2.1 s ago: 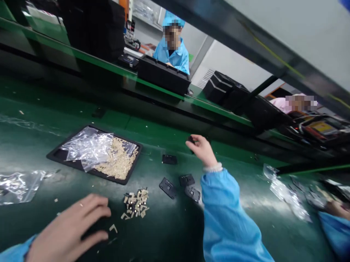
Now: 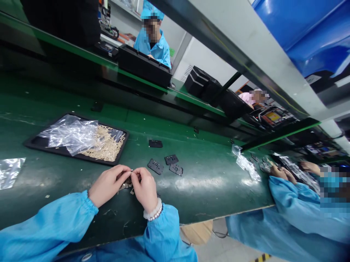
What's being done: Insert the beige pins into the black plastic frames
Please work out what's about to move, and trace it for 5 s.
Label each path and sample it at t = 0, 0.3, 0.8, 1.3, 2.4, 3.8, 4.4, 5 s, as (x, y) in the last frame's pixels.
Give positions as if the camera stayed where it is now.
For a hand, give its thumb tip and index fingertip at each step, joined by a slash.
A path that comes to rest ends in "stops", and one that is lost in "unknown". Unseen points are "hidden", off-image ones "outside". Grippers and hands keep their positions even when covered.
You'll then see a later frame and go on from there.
small beige pin: (132, 171) (130, 173) (128, 174) (121, 183) (116, 180) (102, 167) stops
left hand: (130, 172)/(130, 173) (126, 173)/(125, 178) (127, 174)/(122, 181) (126, 182)/(115, 194) (115, 181)/(113, 185) (102, 168)/(102, 172) (97, 172)/(103, 175) (97, 174)/(102, 173)
right hand: (134, 173)/(131, 176) (134, 174)/(131, 177) (135, 174)/(128, 174) (123, 182)/(123, 188) (123, 181)/(117, 183) (103, 168)/(99, 172) (109, 170)/(100, 175) (107, 170)/(98, 175)

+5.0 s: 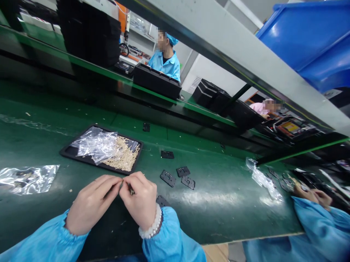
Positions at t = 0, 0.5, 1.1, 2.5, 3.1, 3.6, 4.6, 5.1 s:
black plastic frame: (162, 202) hidden hidden (143, 192) (141, 198) (136, 194) (136, 200) (138, 200)
small beige pin: (122, 180) (121, 173) (156, 196) (150, 216) (141, 219) (141, 216) (135, 220) (137, 220)
left hand: (120, 184)/(123, 183) (121, 173)/(119, 176) (156, 194)/(153, 197) (151, 200)/(142, 195) (151, 208)/(139, 201) (145, 195)/(137, 195) (149, 210)/(136, 206) (150, 201)/(137, 202)
right hand: (127, 181)/(119, 185) (137, 163)/(131, 160) (159, 196)/(158, 200) (150, 218)/(152, 227) (141, 221)/(140, 228) (141, 220)/(142, 227) (136, 221)/(137, 227) (141, 220)/(140, 227)

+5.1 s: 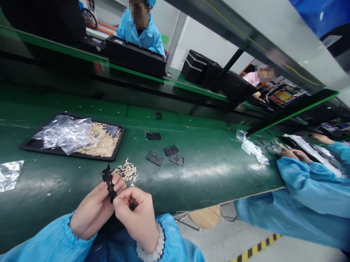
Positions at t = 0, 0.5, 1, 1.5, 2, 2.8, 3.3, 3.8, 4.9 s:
black plastic frame: (109, 183) (117, 184) (112, 188) (110, 188) (112, 187) (108, 188) (106, 189) (114, 186) (119, 197)
small beige pin: (113, 202) (118, 202) (120, 203) (117, 205) (119, 203) (119, 201) (118, 203) (122, 200) hidden
left hand: (123, 182)/(114, 185) (116, 185)/(109, 184) (117, 200)/(113, 207) (115, 199)/(111, 207) (115, 200)/(106, 194) (111, 201)/(99, 195) (112, 203)/(99, 196) (112, 199)/(108, 190) (120, 191)/(117, 203)
right hand: (116, 201)/(117, 207) (120, 200)/(122, 205) (125, 204)/(125, 211) (119, 206)/(124, 213) (121, 203)/(128, 209) (126, 201)/(127, 210) (128, 203)/(121, 213) (119, 228)/(113, 224) (117, 218)/(129, 204)

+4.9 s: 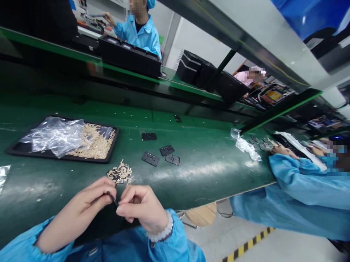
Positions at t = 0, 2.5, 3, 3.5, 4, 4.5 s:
black plastic frame: (113, 199) hidden (166, 115) stops
black plastic frame: (126, 102) (140, 100) (138, 128) (150, 180) (150, 177) (150, 177)
right hand: (110, 221)/(123, 206) (137, 104)/(140, 101) (136, 138)/(136, 125) (144, 191)/(146, 177) (138, 183)/(134, 186) (144, 185)/(139, 187)

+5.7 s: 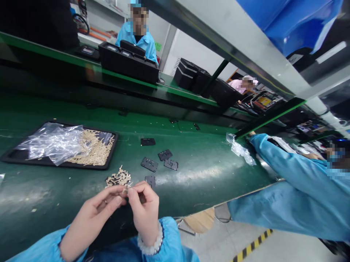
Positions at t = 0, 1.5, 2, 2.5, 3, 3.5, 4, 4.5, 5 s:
small beige pin: (127, 188) (107, 193) (102, 192) (84, 180) (90, 183) (93, 185) (95, 177) (131, 187) (180, 185)
left hand: (121, 194)/(125, 189) (94, 207)/(106, 198) (94, 197)/(101, 197) (84, 177)/(84, 187) (90, 183)/(92, 187) (85, 194)/(95, 191) (92, 178)/(95, 180) (129, 187)/(129, 190) (149, 192)/(156, 184)
right hand: (129, 188)/(128, 200) (110, 194)/(105, 195) (112, 189)/(104, 196) (112, 150)/(101, 149) (92, 182)/(90, 185) (98, 186)/(90, 192) (113, 159)/(105, 153) (133, 188)/(131, 188) (179, 185)/(177, 190)

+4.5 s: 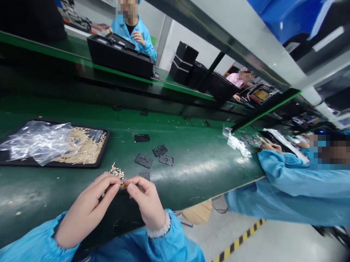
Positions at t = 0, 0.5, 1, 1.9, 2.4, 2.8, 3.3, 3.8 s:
black plastic frame: (144, 177) (147, 184) (127, 204) (89, 199) stops
small beige pin: (122, 185) (174, 180) (153, 198) (93, 219) (95, 217) stops
left hand: (119, 185)/(121, 188) (144, 189)/(151, 181) (109, 209)/(125, 205) (101, 190)/(90, 187) (100, 190)/(90, 188) (103, 189)/(91, 188) stops
right hand: (123, 185)/(122, 185) (172, 180)/(171, 186) (155, 194)/(152, 198) (90, 217)/(98, 223) (92, 214)/(103, 220) (94, 214)/(105, 221) (96, 211)/(105, 218) (97, 214)/(106, 221)

